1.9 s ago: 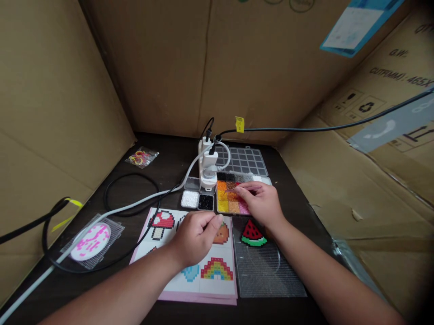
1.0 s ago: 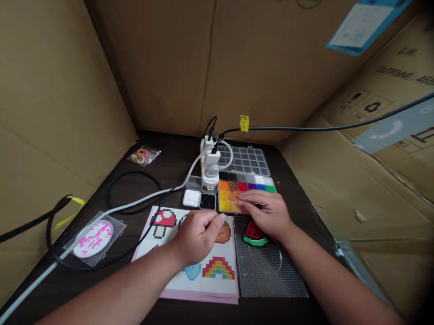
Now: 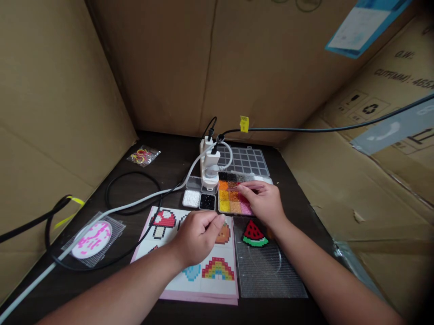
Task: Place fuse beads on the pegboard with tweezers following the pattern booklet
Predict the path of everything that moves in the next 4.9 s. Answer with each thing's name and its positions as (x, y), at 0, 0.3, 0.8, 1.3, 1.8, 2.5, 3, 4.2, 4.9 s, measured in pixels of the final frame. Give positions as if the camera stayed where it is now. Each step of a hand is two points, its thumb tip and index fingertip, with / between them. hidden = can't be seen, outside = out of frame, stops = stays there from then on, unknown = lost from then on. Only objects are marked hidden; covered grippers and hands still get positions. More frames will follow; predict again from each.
pink tweezers: (248, 187) (246, 188) (246, 188) (246, 188) (247, 188) (247, 188) (257, 187) (315, 242) (314, 243)
right hand: (237, 185)/(238, 187) (236, 186)/(237, 187) (235, 187)/(237, 187) (235, 187)/(237, 188) (236, 187)/(237, 188) (235, 187)/(236, 189) (244, 184)/(245, 186) (305, 235)/(303, 236) (302, 234)/(298, 235)

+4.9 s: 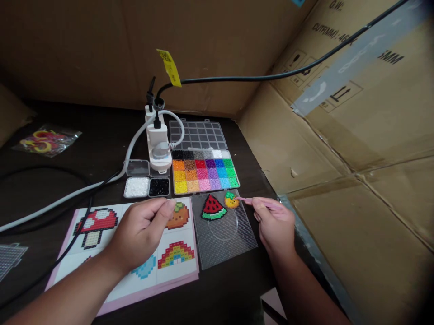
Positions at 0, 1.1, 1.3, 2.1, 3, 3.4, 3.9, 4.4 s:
pink tweezers: (262, 203) (261, 203) (261, 203) (272, 185) (200, 169) (200, 166) (200, 165) (203, 162)
right hand: (253, 198)/(250, 199) (252, 197)/(251, 199) (253, 198)/(251, 199) (261, 181)/(259, 179) (188, 167)/(191, 171) (188, 165)/(191, 167) (189, 164)/(192, 166) (191, 160)/(193, 164)

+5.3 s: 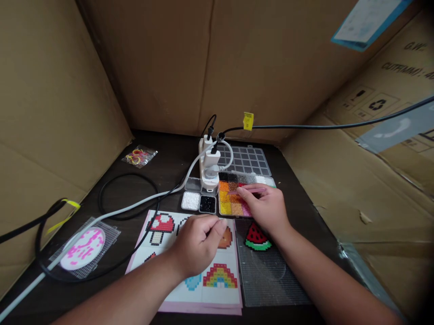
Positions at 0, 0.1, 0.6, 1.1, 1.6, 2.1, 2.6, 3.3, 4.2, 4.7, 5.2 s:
pink tweezers: (248, 190) (250, 189) (250, 189) (250, 189) (250, 190) (249, 191) (250, 189) (250, 189) (251, 189) (253, 190) (352, 216)
right hand: (238, 187)/(239, 190) (239, 186)/(240, 189) (240, 187)/(240, 190) (240, 186)/(240, 190) (239, 187)/(240, 190) (238, 188)/(238, 191) (240, 187)/(241, 190) (240, 187)/(240, 191) (241, 187)/(240, 191) (243, 186)/(243, 189) (332, 210)/(331, 210)

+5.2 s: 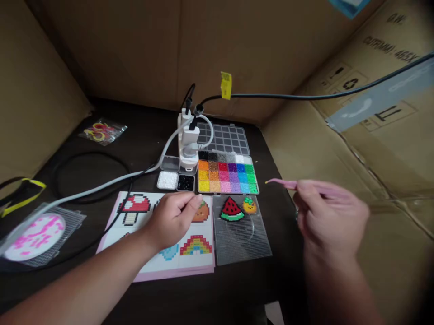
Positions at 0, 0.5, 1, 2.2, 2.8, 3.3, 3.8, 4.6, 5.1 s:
pink tweezers: (311, 187) (284, 209) (280, 210) (281, 210) (280, 209) (282, 209) (297, 194) (228, 170) (228, 168)
right hand: (296, 183)/(295, 183) (280, 205)/(277, 206) (275, 205)/(272, 206) (274, 205)/(270, 206) (275, 205)/(271, 206) (277, 205)/(274, 206) (285, 189)/(281, 188) (216, 168)/(218, 172) (217, 166)/(218, 168)

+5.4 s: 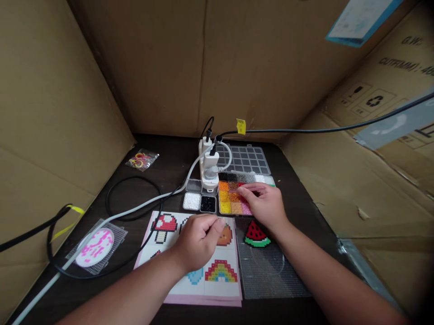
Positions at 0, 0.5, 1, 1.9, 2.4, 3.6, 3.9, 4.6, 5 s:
pink tweezers: (248, 190) (248, 189) (256, 188) (317, 238) (316, 239) (318, 238) (322, 235) (247, 189) (248, 189)
right hand: (238, 187)/(239, 189) (237, 187)/(238, 189) (246, 183)/(246, 187) (307, 230)/(304, 231) (306, 231)/(303, 232) (309, 231)/(305, 232) (314, 229)/(311, 230) (236, 187)/(237, 189) (237, 188)/(238, 190)

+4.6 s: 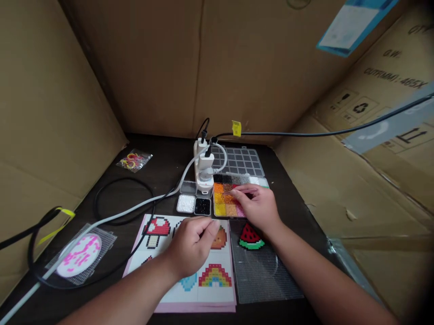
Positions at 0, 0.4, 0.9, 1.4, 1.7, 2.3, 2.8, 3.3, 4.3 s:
pink tweezers: (242, 191) (243, 192) (245, 190) (322, 224) (308, 237) (303, 236) (303, 237) (313, 220) (242, 193)
right hand: (231, 189)/(232, 191) (232, 190)/(233, 192) (235, 188)/(236, 190) (311, 224)/(308, 223) (301, 232)/(298, 233) (293, 231)/(291, 232) (294, 231)/(291, 231) (296, 215)/(294, 213) (231, 191)/(233, 194)

